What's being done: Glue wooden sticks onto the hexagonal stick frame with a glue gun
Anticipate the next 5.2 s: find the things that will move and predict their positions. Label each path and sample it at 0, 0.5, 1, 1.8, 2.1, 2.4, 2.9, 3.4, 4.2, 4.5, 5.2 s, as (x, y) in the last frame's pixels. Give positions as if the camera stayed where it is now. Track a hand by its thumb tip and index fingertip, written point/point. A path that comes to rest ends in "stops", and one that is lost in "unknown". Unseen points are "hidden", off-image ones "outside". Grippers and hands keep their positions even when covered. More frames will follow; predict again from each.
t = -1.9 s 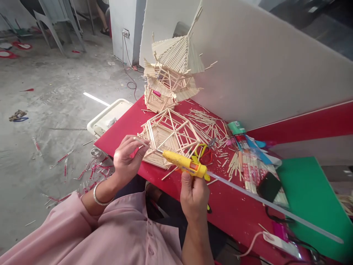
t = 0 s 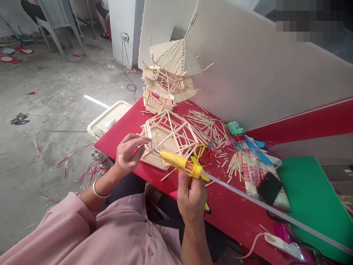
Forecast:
yellow hot glue gun: (184, 165) (183, 165) (183, 165) (181, 160) (181, 156) (183, 157) (196, 161) (220, 181) (213, 177) stops
thin wooden stick: (144, 138) (144, 138) (144, 138) (144, 138) (144, 139) (145, 139) (145, 139) (146, 144) (183, 177) (182, 174) (175, 166)
left hand: (145, 146)/(150, 144) (145, 145)/(150, 145) (145, 146)/(150, 145) (145, 146)/(150, 145) (145, 146)/(150, 144) (145, 146)/(151, 145) (146, 148)/(151, 146) (147, 148)/(153, 147) (175, 175)/(184, 175) (171, 170)/(178, 171) (165, 161)/(171, 161)
right hand: (181, 173)/(181, 166) (180, 173)/(180, 166) (180, 173)/(181, 167) (180, 168)/(183, 164) (180, 165)/(184, 160) (182, 166)/(185, 160) (195, 171)/(195, 166) (217, 189)/(219, 185) (212, 185)/(222, 180) stops

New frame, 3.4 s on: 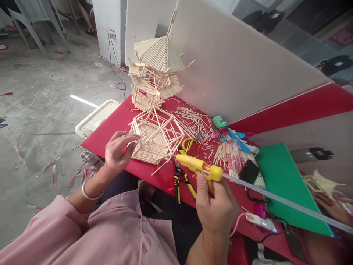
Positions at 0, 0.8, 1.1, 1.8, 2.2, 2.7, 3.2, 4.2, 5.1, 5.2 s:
yellow hot glue gun: (202, 169) (196, 165) (197, 165) (196, 165) (197, 166) (196, 165) (196, 165) (234, 189) (218, 193) (215, 192)
thin wooden stick: (134, 139) (169, 167) (168, 165) (162, 158) (162, 157) (159, 153) (159, 153) (162, 152) (149, 150) (146, 148)
left hand: (135, 143)/(140, 142) (161, 166)/(169, 165) (159, 162)/(165, 162) (153, 154)/(158, 154) (153, 153)/(157, 153) (152, 152)/(158, 153) (152, 152)/(160, 152) (150, 152)/(160, 150) (147, 153)/(157, 142) (143, 152)/(150, 140)
right hand: (200, 175)/(202, 172) (195, 172)/(203, 167) (194, 172)/(204, 168) (194, 172)/(205, 168) (195, 172)/(206, 165) (195, 172)/(204, 164) (195, 173)/(204, 165) (235, 191)/(226, 196) (215, 193)/(210, 195) (208, 195)/(208, 196)

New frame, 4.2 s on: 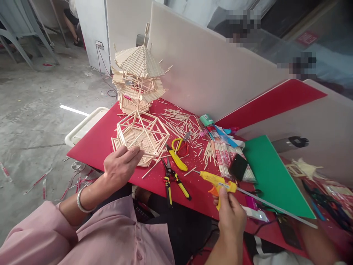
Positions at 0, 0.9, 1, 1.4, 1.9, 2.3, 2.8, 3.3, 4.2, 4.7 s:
yellow hot glue gun: (220, 183) (205, 188) stops
thin wooden stick: (145, 154) (132, 153) (128, 151) (137, 153) (134, 151) (135, 150) (135, 151) (141, 152) (141, 153) hidden
left hand: (133, 155)/(143, 152) (132, 156)/(138, 145) (128, 156)/(131, 143) (125, 154)/(120, 145) (129, 154)/(122, 147) (135, 153)/(134, 141) (134, 150)/(138, 146) (134, 151)/(139, 146) (132, 153)/(134, 134) (118, 142)/(126, 140)
right hand: (220, 185)/(215, 192) (204, 190)/(202, 193) (199, 192)/(200, 194) (198, 184)/(199, 179) (139, 151)/(137, 151) (140, 151)/(136, 151) (140, 151)/(137, 149) (148, 153)/(148, 144) (153, 153)/(152, 147) (202, 184)/(200, 181)

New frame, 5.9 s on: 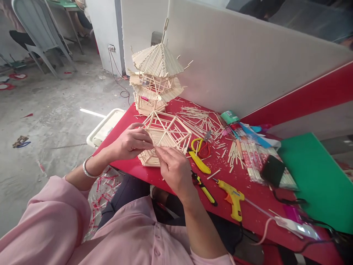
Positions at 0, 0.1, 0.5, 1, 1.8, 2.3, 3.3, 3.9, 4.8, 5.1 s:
left hand: (148, 147)/(154, 151) (148, 147)/(154, 151) (148, 147)/(156, 152) (148, 147)/(156, 153) (159, 153)/(165, 156) (162, 153)/(166, 156) (161, 155)/(168, 155) (154, 159)/(166, 151) stops
right hand: (161, 153)/(152, 148) (161, 153)/(152, 148) (161, 154)/(152, 148) (159, 153)/(152, 148) (169, 154)/(162, 153) (173, 157)/(162, 151) (177, 160)/(165, 148) stops

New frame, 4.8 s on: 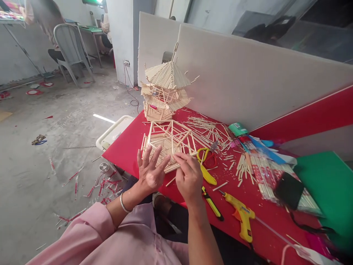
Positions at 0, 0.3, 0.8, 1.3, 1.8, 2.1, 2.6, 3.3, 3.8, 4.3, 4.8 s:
hexagonal stick frame: (169, 144) (169, 144) (169, 144) (169, 144) (169, 144) (169, 144) (166, 144) (159, 144) stops
thin wooden stick: (170, 182) (170, 182) (170, 182) (170, 182) (170, 182) (170, 182) (170, 182) (170, 182) (178, 175) (177, 185) (174, 173)
left hand: (160, 166)/(170, 156) (159, 164)/(170, 154) (161, 164)/(169, 153) (160, 164)/(168, 152) (161, 163)/(167, 151) (160, 163)/(167, 151) (164, 172)/(149, 154) (145, 166)/(125, 150) (167, 184)/(167, 184) (161, 184)/(162, 187) (169, 183)/(168, 184)
right hand: (183, 164)/(170, 155) (182, 163)/(170, 153) (181, 162)/(171, 152) (177, 160)/(171, 152) (174, 159)/(169, 152) (175, 160)/(169, 153) (188, 164)/(199, 150) (163, 180)/(173, 163) (190, 188)/(184, 181) (192, 192)/(187, 183) (182, 177)/(174, 167)

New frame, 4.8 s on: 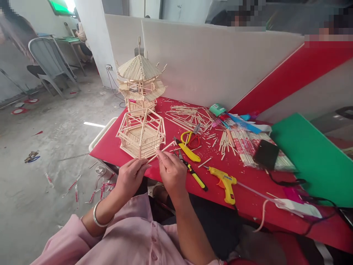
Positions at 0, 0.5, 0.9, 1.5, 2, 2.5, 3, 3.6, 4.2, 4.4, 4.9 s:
thin wooden stick: (155, 156) (144, 151) (159, 158) (164, 157) (160, 153) (160, 156) (151, 149) (148, 139) stops
yellow-handled cutter: (188, 152) (188, 152) (188, 152) (186, 144) (182, 142) (181, 140) (186, 144) stops
left hand: (148, 163)/(149, 165) (140, 158)/(140, 160) (152, 167)/(152, 172) (157, 165)/(155, 172) (157, 166)/(156, 168) (158, 168)/(160, 169) (157, 149)/(158, 149) (152, 143)/(158, 154) (153, 141)/(158, 149) stops
right hand: (162, 157)/(153, 149) (156, 151)/(148, 144) (165, 161)/(160, 153) (192, 148)/(190, 142) (181, 145)/(181, 145) (182, 145)/(184, 144) (162, 152)/(157, 149) (160, 146)/(154, 140) stops

